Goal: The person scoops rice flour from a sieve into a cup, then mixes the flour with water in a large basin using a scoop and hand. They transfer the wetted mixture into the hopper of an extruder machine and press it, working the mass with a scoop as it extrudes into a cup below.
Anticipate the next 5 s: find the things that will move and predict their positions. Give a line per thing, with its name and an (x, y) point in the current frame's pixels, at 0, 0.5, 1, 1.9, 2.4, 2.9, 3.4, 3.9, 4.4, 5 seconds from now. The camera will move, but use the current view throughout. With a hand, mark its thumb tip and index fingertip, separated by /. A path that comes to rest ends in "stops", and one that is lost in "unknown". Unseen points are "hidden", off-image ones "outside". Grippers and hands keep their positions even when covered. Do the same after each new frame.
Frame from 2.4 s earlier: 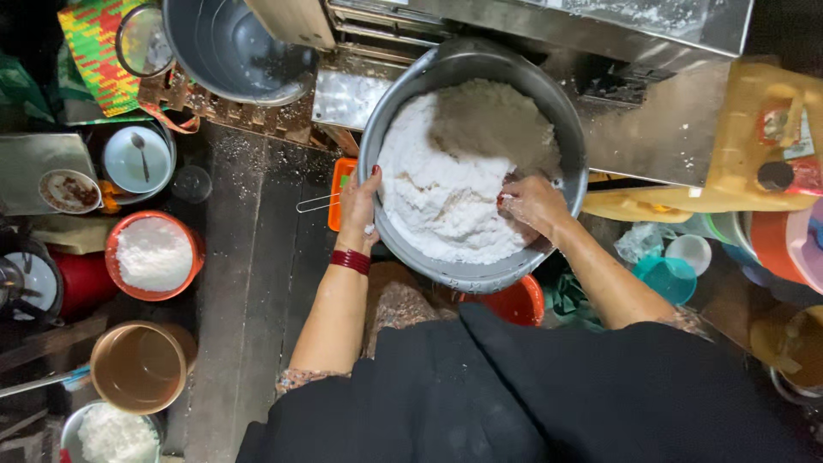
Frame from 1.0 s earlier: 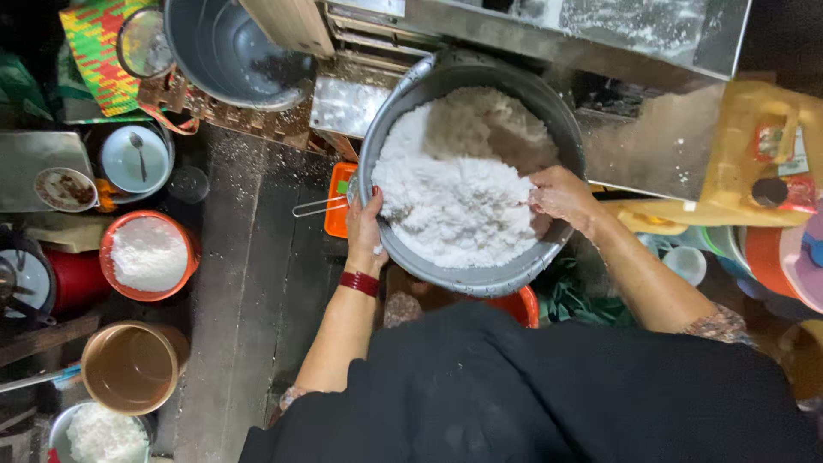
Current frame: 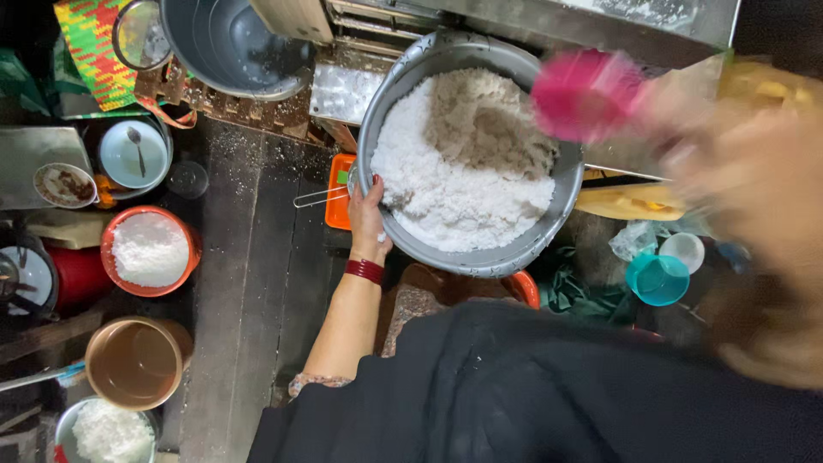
large grey plastic basin: (469, 154) (458, 148) (452, 147) (466, 151) stops
pink plastic scoop: (624, 103) (554, 155) (510, 187) outside (449, 171) (481, 174) (536, 157) (538, 135) (540, 110) (485, 166)
left hand: (379, 180)/(379, 169) (371, 187)/(366, 173) (367, 187)/(362, 171) (378, 183)/(376, 169) (376, 181)/(372, 168) stops
right hand: (665, 172)/(673, 153) (482, 198)/(485, 200) (514, 193)/(518, 192) (695, 61)/(696, 65) (447, 180)/(452, 177) (475, 184)/(474, 172) (541, 167)/(536, 156) (690, 26)/(694, 27) (549, 137)/(550, 132) (473, 172)/(476, 172)

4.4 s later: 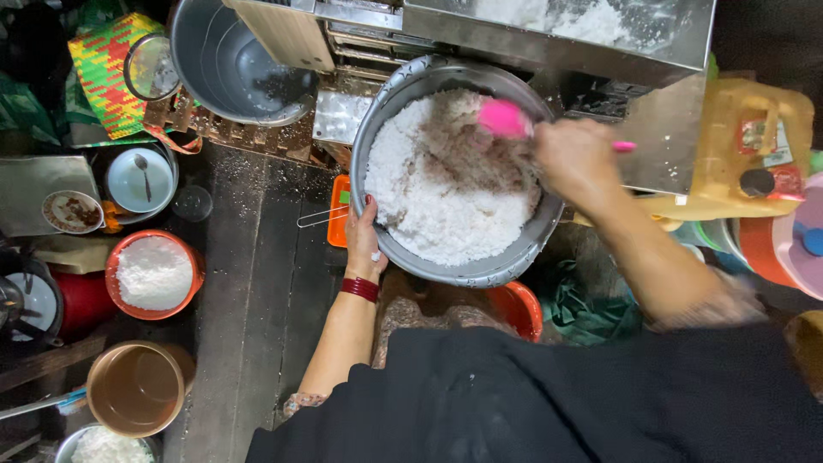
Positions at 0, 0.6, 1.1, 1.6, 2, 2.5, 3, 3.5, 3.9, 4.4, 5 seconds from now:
pink plastic scoop: (534, 127) (483, 182) (541, 166) (732, 2) (521, 114) (481, 134) (510, 156) (479, 197) (502, 197) (695, 96) (489, 176)
right hand: (543, 153)/(544, 148) (472, 188)/(474, 188) (538, 179)/(530, 163) (680, 35)/(674, 22) (539, 137)/(518, 118) (494, 148)/(502, 145) (516, 167)/(520, 171) (478, 202)/(481, 209) (502, 200)/(500, 205) (672, 81)/(661, 97) (511, 196)/(520, 197)

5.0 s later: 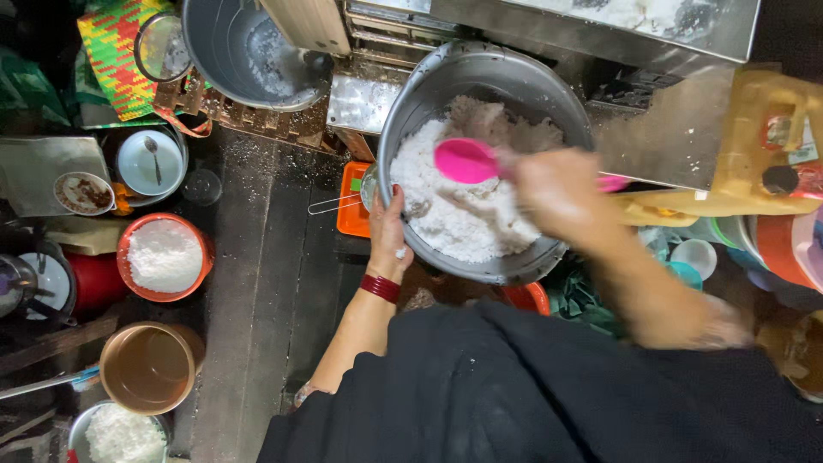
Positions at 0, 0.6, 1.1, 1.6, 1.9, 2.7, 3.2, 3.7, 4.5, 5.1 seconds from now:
large grey plastic basin: (486, 163) (482, 160) (474, 161) (472, 167) (470, 169) (489, 156) (491, 160) (481, 162) stops
pink plastic scoop: (504, 167) (507, 203) (553, 107) outside outside (530, 212) (530, 202) (530, 191) (741, 25) (468, 202)
right hand: (527, 188)/(535, 189) (514, 210)/(506, 199) (687, 27)/(687, 16) outside outside (542, 227)/(548, 218) (469, 196)/(472, 196) (525, 198)/(532, 208) (703, 89)/(720, 79) (467, 202)/(474, 200)

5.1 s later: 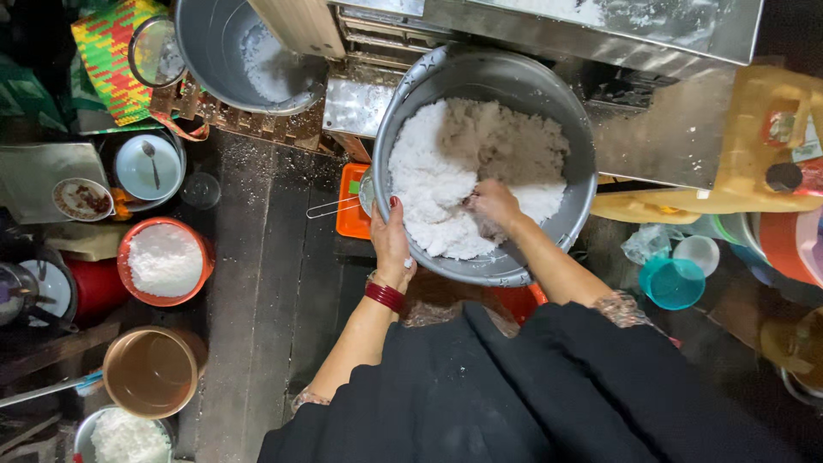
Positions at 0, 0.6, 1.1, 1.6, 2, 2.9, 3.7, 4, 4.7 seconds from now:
pink plastic scoop: (468, 202) (536, 191) (534, 153) (532, 113) (468, 195) (725, 25) (562, 168) (489, 225) (543, 180)
left hand: (396, 201)/(391, 189) (392, 204)/(384, 188) (390, 198)/(386, 183) (391, 201)/(384, 184) (390, 198)/(382, 183) (386, 195)/(385, 181) (396, 194)/(386, 177) (403, 184)/(393, 170) (399, 173)/(394, 157)
right hand: (467, 202)/(473, 200) (531, 202)/(526, 201) (707, 32)/(700, 18) (531, 140)/(541, 137) (469, 200)/(472, 203) (717, 55)/(711, 74) (555, 197)/(561, 192) (486, 229)/(490, 236) (519, 170)/(521, 169)

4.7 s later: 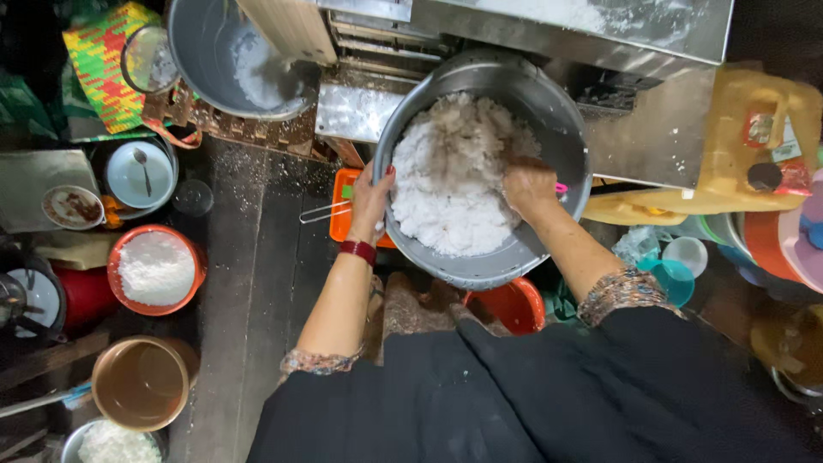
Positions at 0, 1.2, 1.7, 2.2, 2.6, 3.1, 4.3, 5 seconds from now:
large grey plastic basin: (481, 168) (476, 169) (483, 176) (486, 173) (485, 173) (477, 174) (497, 175) (485, 176)
pink plastic scoop: (534, 184) (464, 160) (479, 161) (512, 205) (496, 199) (631, 91) (479, 226) (610, 146)
left hand: (392, 178)/(387, 162) (382, 179)/(370, 164) (385, 183)/(374, 168) (396, 178)/(380, 167) (390, 192)/(379, 179) (380, 193)/(379, 186) (413, 187)/(402, 181) (401, 205)/(384, 189)
right hand: (510, 173)/(512, 173) (479, 164)/(489, 165) (487, 175)/(488, 170) (490, 210)/(494, 210) (503, 203)/(508, 213) (632, 94)/(625, 101) (475, 222)/(477, 230) (617, 155)/(606, 154)

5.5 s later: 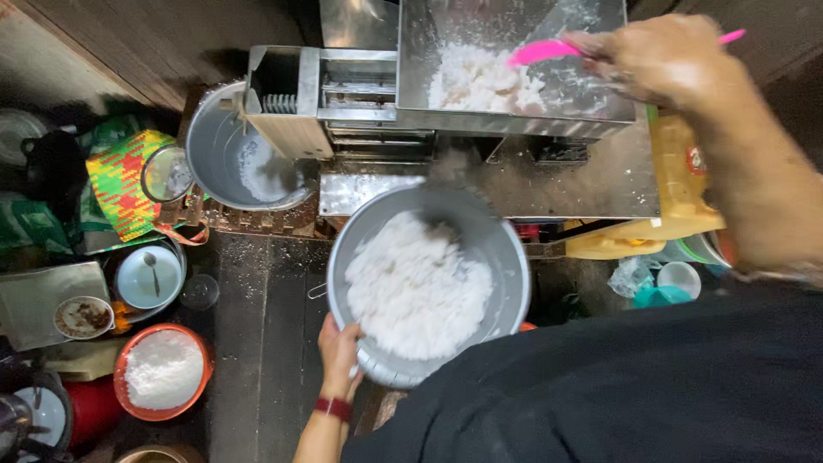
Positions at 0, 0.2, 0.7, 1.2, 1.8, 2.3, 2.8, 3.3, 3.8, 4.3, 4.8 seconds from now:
large grey plastic basin: (428, 283) (371, 325) (250, 364) (134, 243) (217, 3) outside outside outside outside outside outside
pink plastic scoop: (589, 48) (560, 91) (511, 44) (479, 97) (501, 80) outside outside outside outside outside (543, 12)
left hand: (358, 333)/(346, 304) (318, 382)/(306, 362) (240, 421)/(224, 410) (128, 412)/(103, 401) (172, 115)/(112, 78) outside outside (381, 48)/(375, 22) (405, 42)/(403, 40) (409, 14)/outside (279, 21)/(251, 11)
right hand: (594, 72)/(574, 52) (573, 101)/(576, 106) (505, 54)/(510, 51) (482, 109)/(486, 109) (512, 94)/(507, 98) outside unknown

